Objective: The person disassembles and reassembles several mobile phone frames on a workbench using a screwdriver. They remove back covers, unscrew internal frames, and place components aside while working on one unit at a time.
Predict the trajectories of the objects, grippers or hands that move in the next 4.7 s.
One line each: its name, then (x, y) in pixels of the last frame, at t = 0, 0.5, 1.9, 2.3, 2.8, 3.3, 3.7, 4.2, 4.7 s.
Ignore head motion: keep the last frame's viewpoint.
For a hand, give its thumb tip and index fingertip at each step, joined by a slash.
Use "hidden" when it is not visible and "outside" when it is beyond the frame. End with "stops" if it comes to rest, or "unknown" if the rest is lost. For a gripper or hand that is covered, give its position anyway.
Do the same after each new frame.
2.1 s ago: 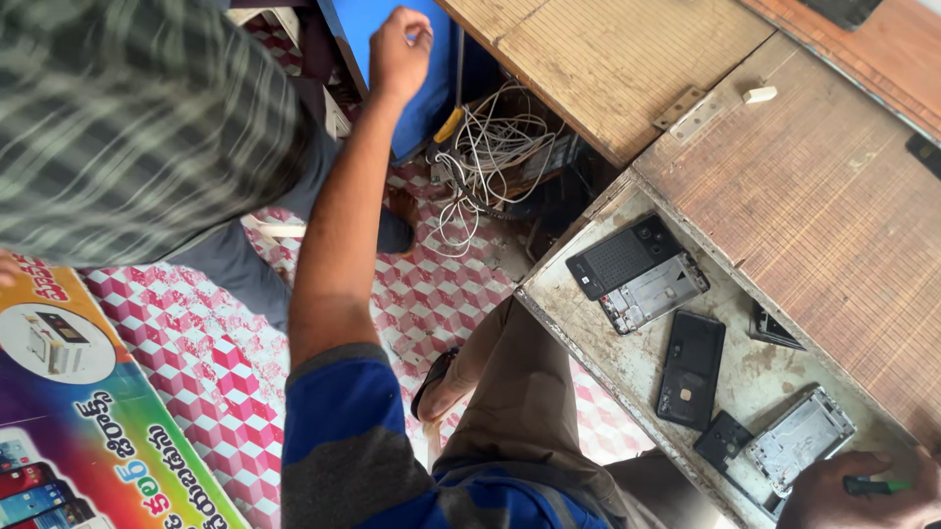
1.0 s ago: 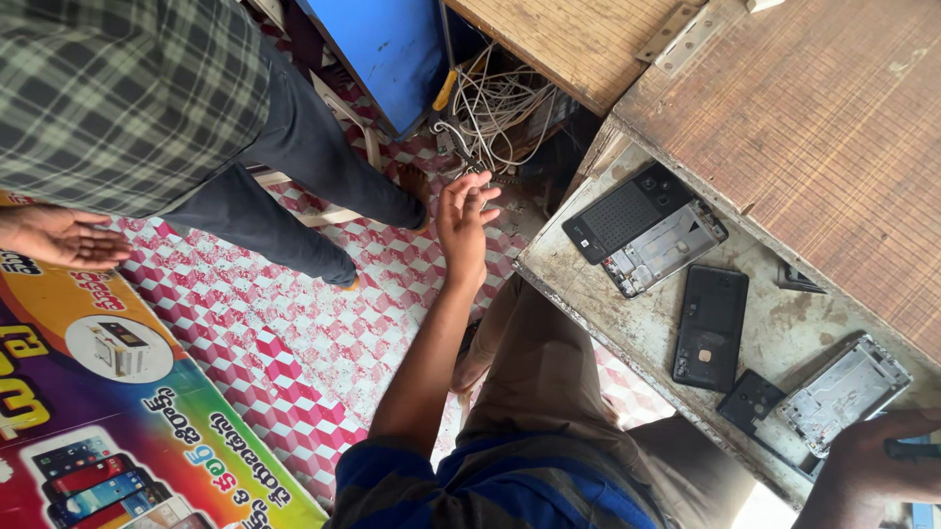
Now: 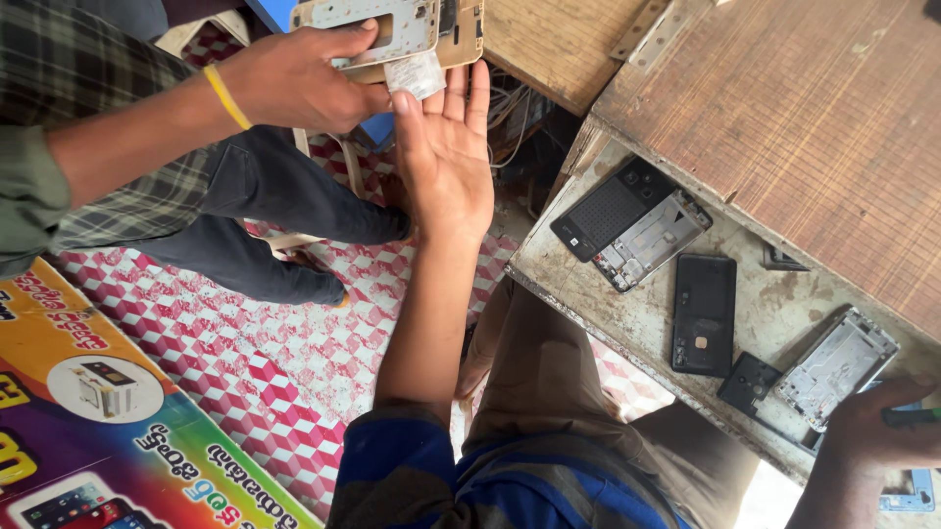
green and black screwdriver: (915, 416) (912, 408) (764, 455) (823, 459) (831, 409) (817, 413) (828, 424) (902, 482) (895, 467)
gold phone back cover: (419, 44) outside (695, 383) (770, 379) (757, 362) (745, 351) (758, 342) stops
white and gold phone midframe: (368, 26) outside (706, 385) (776, 377) (761, 353) (750, 347) (766, 353) (875, 422) (857, 404)
grey midframe with cutout: (448, 21) outside (723, 411) (792, 403) (787, 360) (775, 356) (746, 358) (728, 357) (725, 326)
small white packet: (415, 76) (444, 38) (635, 412) (635, 351) hidden hidden hidden hidden hidden
left hand: (393, 107)/(417, 43) (409, 9)/outside (658, 416)/(652, 401) (655, 343)/(662, 340) (607, 68)/(584, 70) (592, 59)/(583, 46) (699, 347)/(705, 325) (709, 402)/(721, 387) (733, 288)/(733, 284)
right hand: (912, 385)/outside (924, 384)/outside (703, 439)/(756, 413) (769, 429)/(821, 414) (769, 407)/(796, 384) (739, 401)/(793, 379) (734, 408)/(795, 398) (898, 501)/(851, 472) (875, 475)/(847, 453)

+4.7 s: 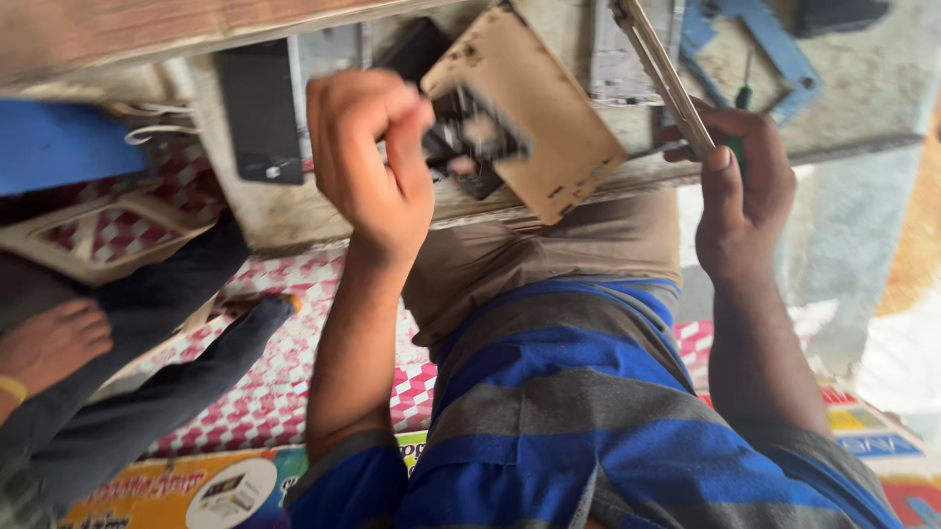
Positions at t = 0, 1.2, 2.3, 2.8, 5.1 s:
green and black screwdriver: (741, 106) (617, 127) (611, 151) (696, 70) (808, 248)
white and gold phone midframe: (662, 73) (528, 112) (536, 89) stops
grey midframe with cutout: (463, 129) (403, 126) (501, 139) (505, 132) (451, 115)
silver phone chassis: (632, 51) (632, 51) (632, 51) (632, 51) (707, 169)
left hand: (415, 93)/(402, 97) (347, 129)/(354, 113) (506, 185)/(517, 151) (525, 206)/(548, 105) unknown
right hand: (717, 145)/(697, 122) (553, 191)/(569, 134) (538, 218)/(573, 179) (640, 120)/(650, 100) (736, 221)/(764, 219)

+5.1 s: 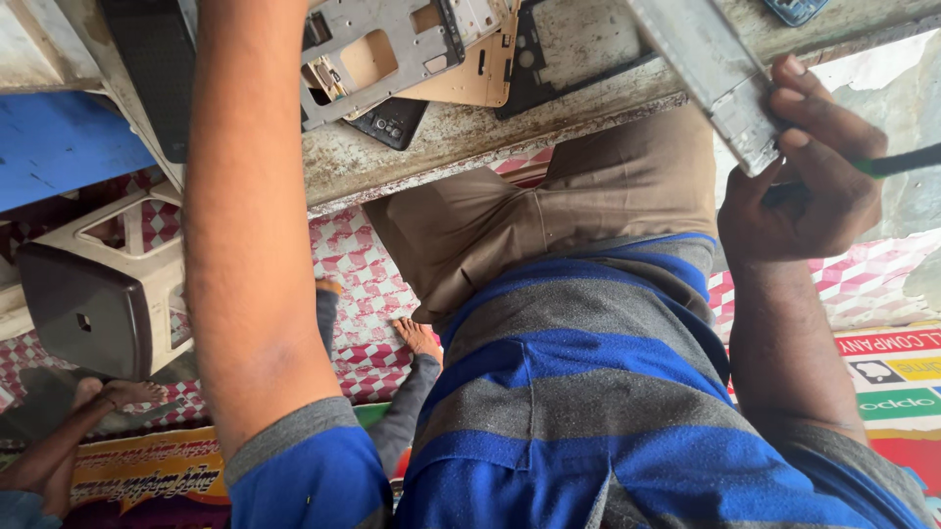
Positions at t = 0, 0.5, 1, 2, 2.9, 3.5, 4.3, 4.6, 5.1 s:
green and black screwdriver: (870, 168) (884, 162) (876, 151) (823, 77) (793, 58) outside outside outside outside
silver phone chassis: (706, 71) (688, 63) (680, 56) outside outside outside outside outside outside
black and silver phone frame: hidden hidden (247, 11) (196, 101) (155, 202) (219, 147) (185, 81) (173, 85) (177, 81)
right hand: (763, 141)/(805, 134) (761, 136)/(806, 133) (753, 121)/(802, 126) (814, 15)/(820, 5) (769, 2)/outside outside outside outside outside

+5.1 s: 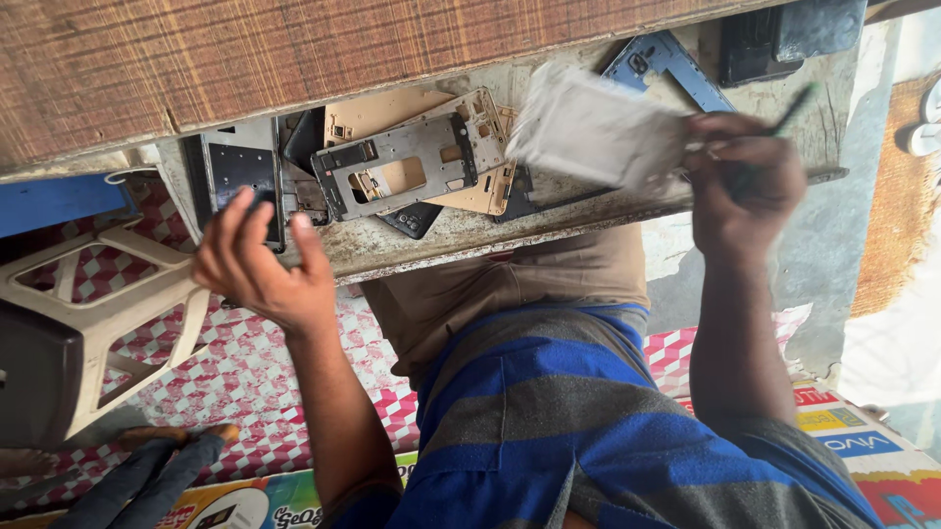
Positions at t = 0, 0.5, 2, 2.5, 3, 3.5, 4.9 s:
green and black screwdriver: (779, 125) (650, 128) (652, 129) (676, 168) (642, 201) (650, 210) (658, 208)
gold phone back cover: (415, 140) (395, 112) (465, 142) stops
grey midframe with cutout: (397, 166) (407, 133) (413, 127) stops
silver phone chassis: (600, 129) (514, 178) (497, 183) (516, 183) stops
left hand: (301, 211)/(272, 204) (458, 215)/(427, 142) (454, 221)/(407, 170) (476, 228)/(448, 179) (474, 232)/(451, 168) (477, 237)/(464, 168) (481, 234)/(466, 162)
right hand: (685, 154)/(719, 152) (597, 175)/(592, 158) (596, 182)/(605, 145) (749, 182)/(669, 142) (597, 206)/(620, 183) (604, 197)/(624, 194) (612, 200)/(627, 203)

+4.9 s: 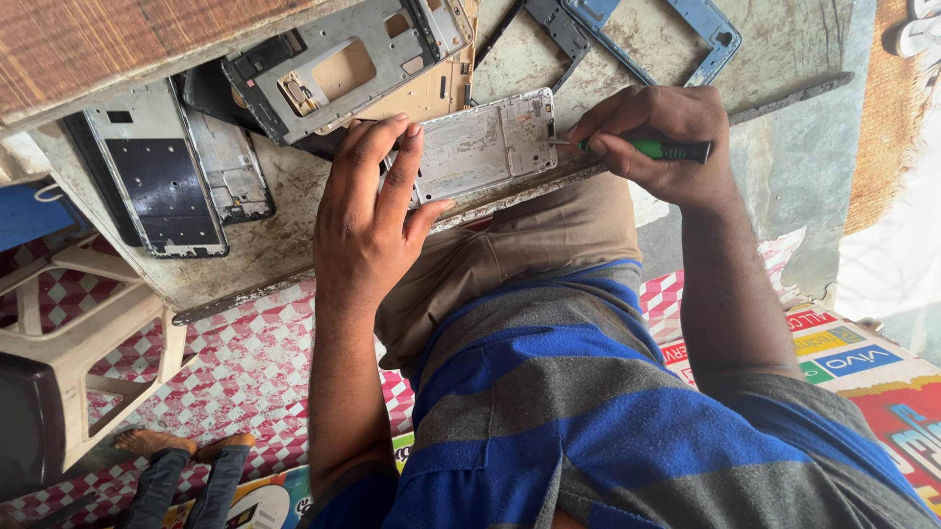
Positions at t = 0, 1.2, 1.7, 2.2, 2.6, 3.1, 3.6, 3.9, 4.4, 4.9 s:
green and black screwdriver: (644, 148) (642, 148) (658, 144) (717, 153) (718, 141) (727, 123) (733, 132) (724, 120) (714, 80) (650, 125)
left hand: (451, 205)/(418, 123) (443, 210)/(413, 135) (439, 218)/(412, 143) (573, 339)/(593, 296) (466, 178)/(464, 134) (503, 195)/(504, 155) (339, 231)/(326, 215) (325, 233)/(336, 230) (331, 269)/(347, 257) (436, 278)/(418, 267)
right hand: (591, 145)/(608, 147) (590, 139)/(611, 134) (705, 197)/(613, 122) (851, 156)/(674, 137) (843, 141)/(669, 134) (814, 106)/(709, 135) (794, 83)/(722, 108) (777, 70)/(704, 83) (752, 86)/(701, 65) (595, 134)/(611, 112)

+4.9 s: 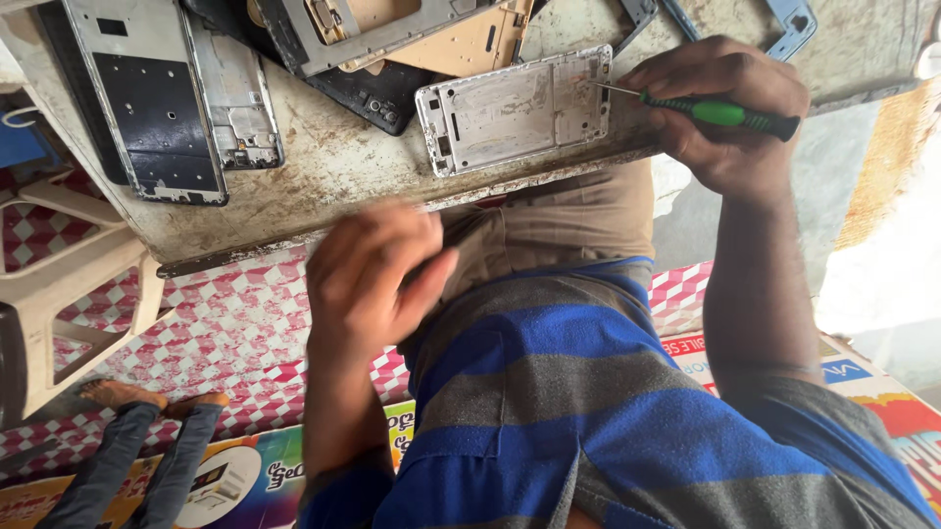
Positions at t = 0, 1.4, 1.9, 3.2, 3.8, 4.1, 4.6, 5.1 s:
green and black screwdriver: (706, 110) (700, 121) (696, 123) (697, 119) (689, 124) (672, 135) (697, 122) (683, 136)
left hand: (452, 253)/(435, 239) (484, 178)/(455, 103) (477, 185)/(460, 105) (482, 176)/(461, 100) (483, 176)/(468, 93) stops
right hand: (644, 113)/(664, 91) (646, 115)/(656, 107) (640, 107)/(657, 105) (642, 106)/(651, 102) (627, 110)/(643, 108) (609, 120)/(624, 113) (628, 103)/(644, 99) (612, 114)/(628, 107)

